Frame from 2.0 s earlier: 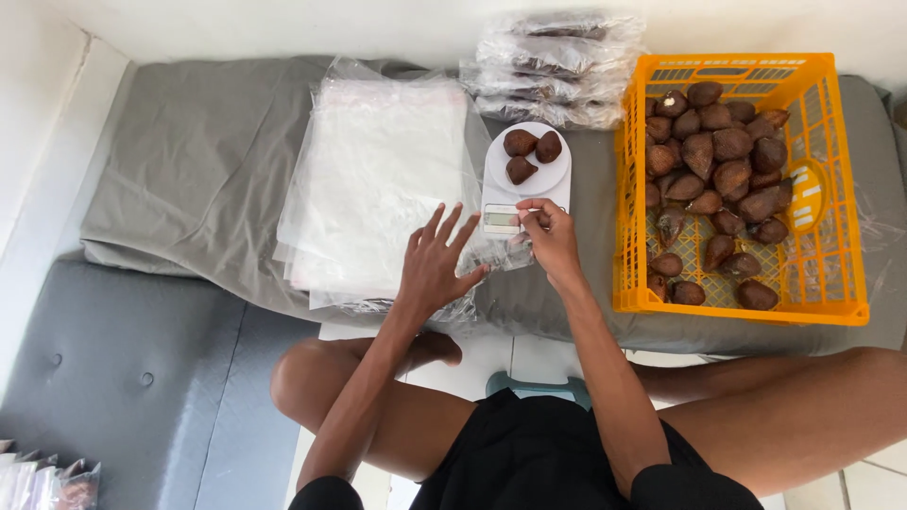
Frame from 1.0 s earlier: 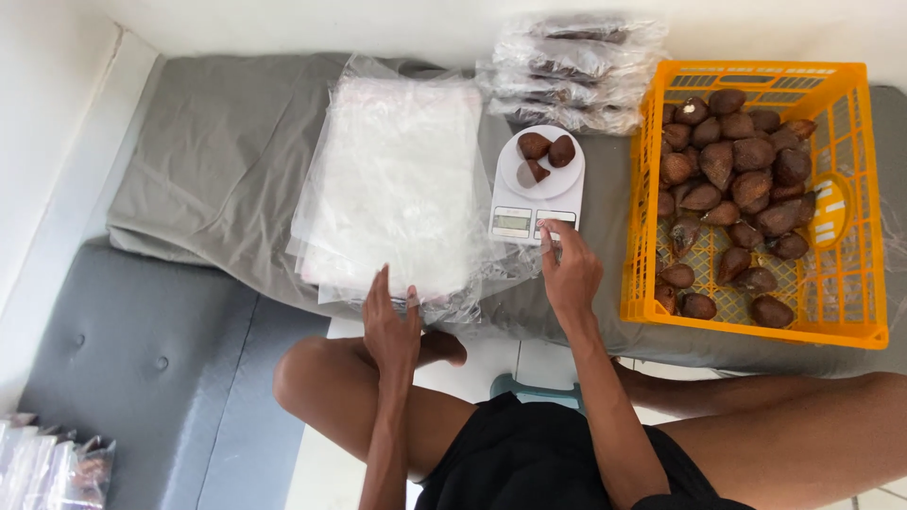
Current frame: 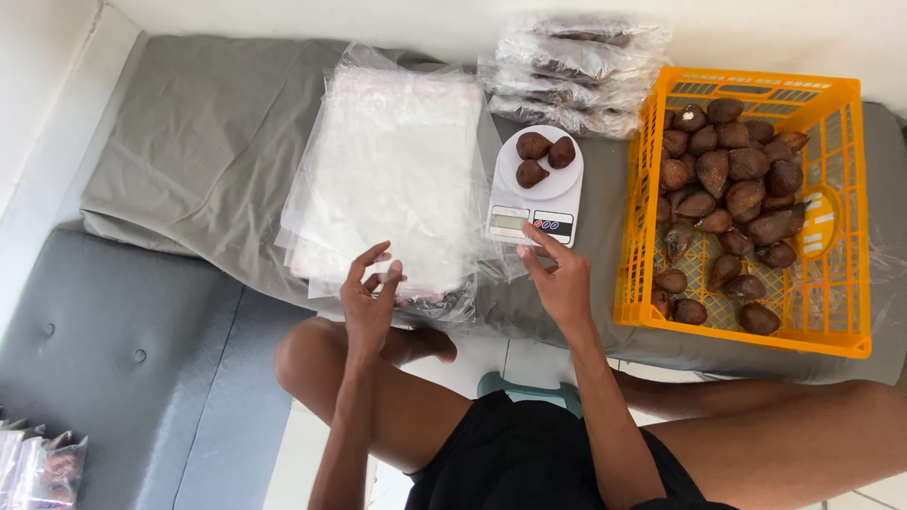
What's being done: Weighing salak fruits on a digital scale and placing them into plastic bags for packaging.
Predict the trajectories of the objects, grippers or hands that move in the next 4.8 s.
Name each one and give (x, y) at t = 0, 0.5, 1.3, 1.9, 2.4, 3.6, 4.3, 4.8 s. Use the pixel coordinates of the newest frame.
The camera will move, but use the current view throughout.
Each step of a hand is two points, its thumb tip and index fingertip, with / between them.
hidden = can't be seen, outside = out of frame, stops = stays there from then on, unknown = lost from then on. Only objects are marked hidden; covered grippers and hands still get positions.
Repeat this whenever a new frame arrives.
clear plastic bag: (456, 244) (460, 245) (460, 244) (457, 276) (462, 292) (468, 248) (473, 249) (464, 278)
left hand: (395, 263)/(385, 244) (384, 274)/(375, 250) (399, 264)/(403, 251) (382, 277)/(395, 278) (374, 282)/(372, 303) (398, 262)/(379, 262) (407, 274)/(412, 265) (387, 277)/(392, 279)
right hand: (522, 249)/(526, 221) (546, 253)/(553, 218) (538, 241)/(534, 225) (539, 260)/(526, 258) (551, 270)/(545, 286) (556, 256)/(571, 250) (552, 243)/(549, 237) (549, 263)/(543, 258)

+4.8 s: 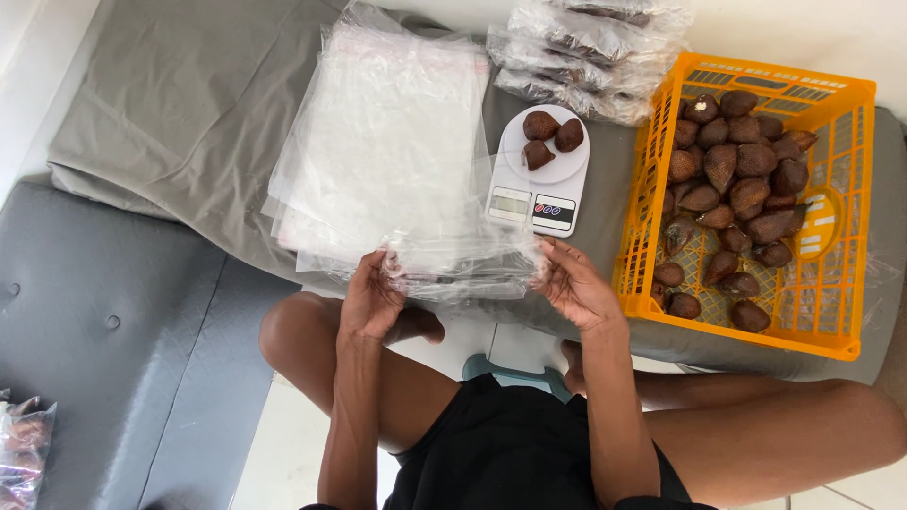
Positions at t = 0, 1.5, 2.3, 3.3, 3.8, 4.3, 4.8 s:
clear plastic bag: (462, 261) (469, 240) (464, 237) (467, 261) (465, 280) (455, 277) (480, 261)
left hand: (382, 255)/(387, 257) (405, 244)/(388, 238) (388, 243)/(364, 233) (393, 255)/(403, 256) (370, 266)/(364, 278) (372, 264)/(366, 274) (426, 274)/(402, 259)
right hand: (550, 250)/(544, 244) (540, 245)/(570, 227) (548, 236)/(576, 243) (550, 251)/(539, 243) (561, 252)/(549, 262) (527, 267)/(522, 234) (526, 282)/(571, 207)

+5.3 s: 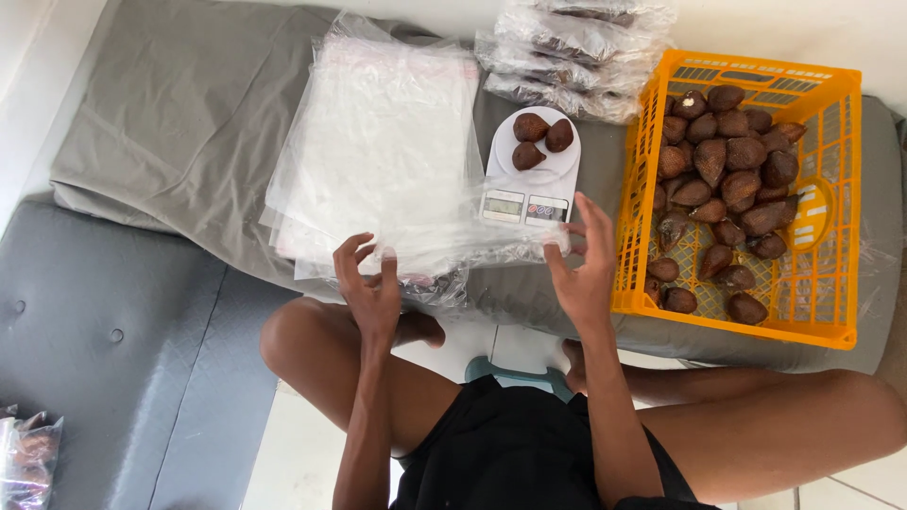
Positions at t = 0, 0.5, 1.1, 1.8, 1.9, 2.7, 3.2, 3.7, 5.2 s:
clear plastic bag: (472, 241) (479, 230) (467, 265) (478, 281) (479, 282) (480, 262) (485, 259) (477, 249) (466, 260)
left hand: (386, 250)/(369, 236) (405, 254)/(402, 244) (399, 263)/(407, 256) (390, 267)/(390, 275) (388, 269)/(382, 281) (404, 256)/(396, 259) (412, 263)/(405, 231) (423, 271)/(384, 220) (394, 260)/(405, 261)
right hand: (548, 241)/(579, 198) (553, 234)/(559, 222) (547, 253)/(538, 245) (568, 264)/(555, 270) (566, 259)/(554, 264) (547, 264)/(553, 206) (545, 282)/(569, 204) (545, 273)/(557, 210) (541, 248)/(533, 244)

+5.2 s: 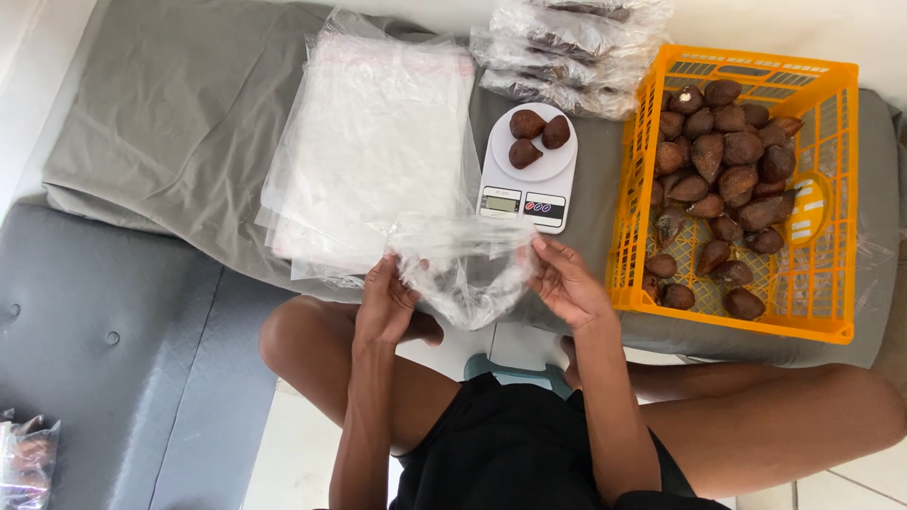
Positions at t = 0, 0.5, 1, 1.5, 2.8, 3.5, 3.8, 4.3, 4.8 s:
clear plastic bag: (465, 258) (472, 277) (460, 292) (479, 256) (478, 237) (470, 226) (469, 229) (469, 261) (474, 269)
left hand: (392, 258)/(403, 260) (379, 266)/(380, 277) (387, 277)/(371, 304) (398, 251)/(388, 246) (402, 256)/(370, 221) (400, 250)/(390, 241) (397, 252)/(397, 243) (382, 255)/(391, 256) (372, 244)/(362, 264)
right hand: (539, 245)/(531, 241) (563, 239)/(565, 261) (530, 284)/(511, 262) (550, 264)/(552, 203) (562, 232)/(581, 202) (552, 232)/(556, 213) (549, 234)/(546, 225) (551, 248)/(542, 247) (571, 241)/(559, 256)

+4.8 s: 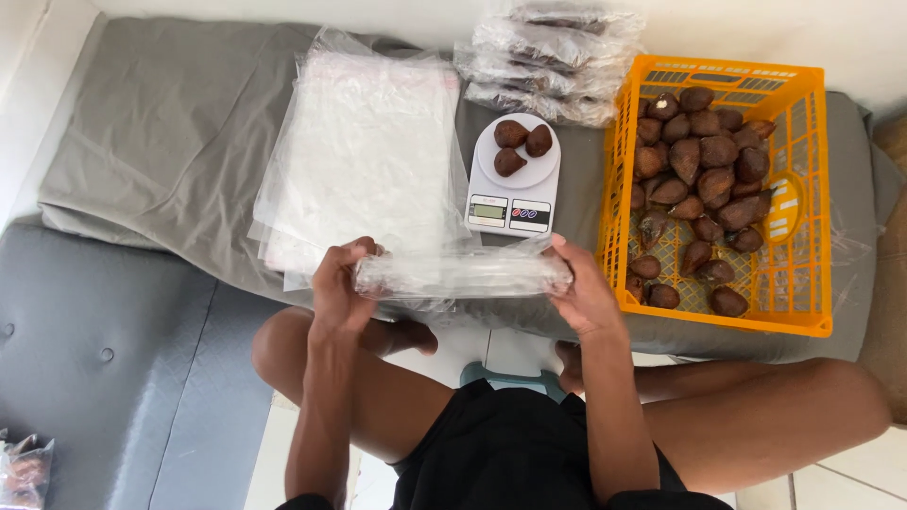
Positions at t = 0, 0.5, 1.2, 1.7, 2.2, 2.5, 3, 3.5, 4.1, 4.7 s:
clear plastic bag: (462, 272) (465, 223) (469, 226) (498, 224) (500, 217) (491, 223) (493, 230) (486, 228) (487, 249) (487, 243)
left hand: (362, 250)/(353, 270) (401, 174)/(381, 193) (396, 206)/(387, 196) (422, 206)/(429, 184) (427, 212)/(412, 144) (416, 224)/(406, 153) (431, 209)/(419, 179) (423, 207)/(446, 197) (428, 224)/(451, 210) (426, 232)/(442, 204)
right hand: (557, 242)/(545, 257) (533, 231)/(540, 228) (544, 234)/(556, 201) (562, 240)/(580, 199) (563, 240)/(587, 194) (538, 254)/(568, 198) (547, 238)/(559, 212) (523, 268)/(522, 250) (523, 275)/(511, 243) (504, 181)/(513, 147)

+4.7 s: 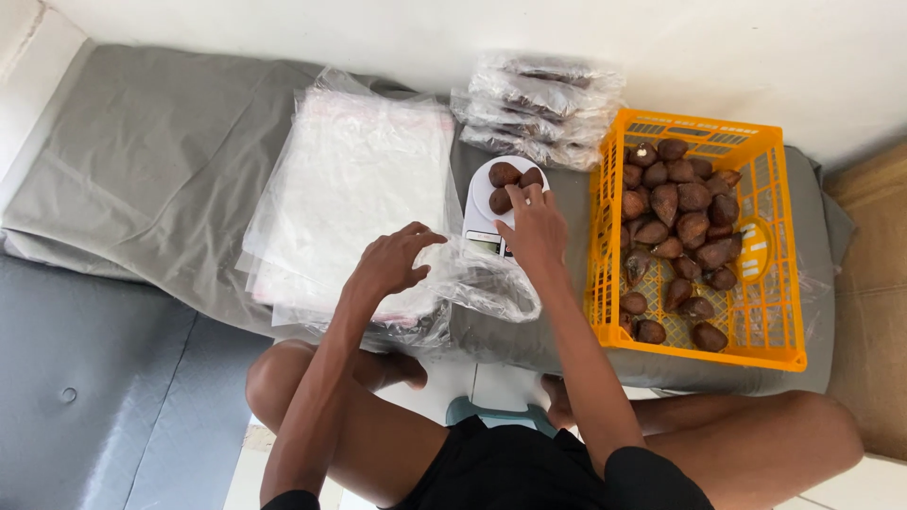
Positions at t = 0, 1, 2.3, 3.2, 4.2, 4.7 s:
brown salak fruit: (500, 200) (488, 214) (472, 274) stops
brown salak fruit: (505, 174) (505, 174) (505, 174) (498, 175) (449, 261) (440, 263)
right hand: (499, 222)/(509, 190) (477, 234)/(492, 200) (526, 206)/(526, 190) (499, 189)/(503, 159) (441, 276)/(448, 254) (477, 237)/(482, 224)

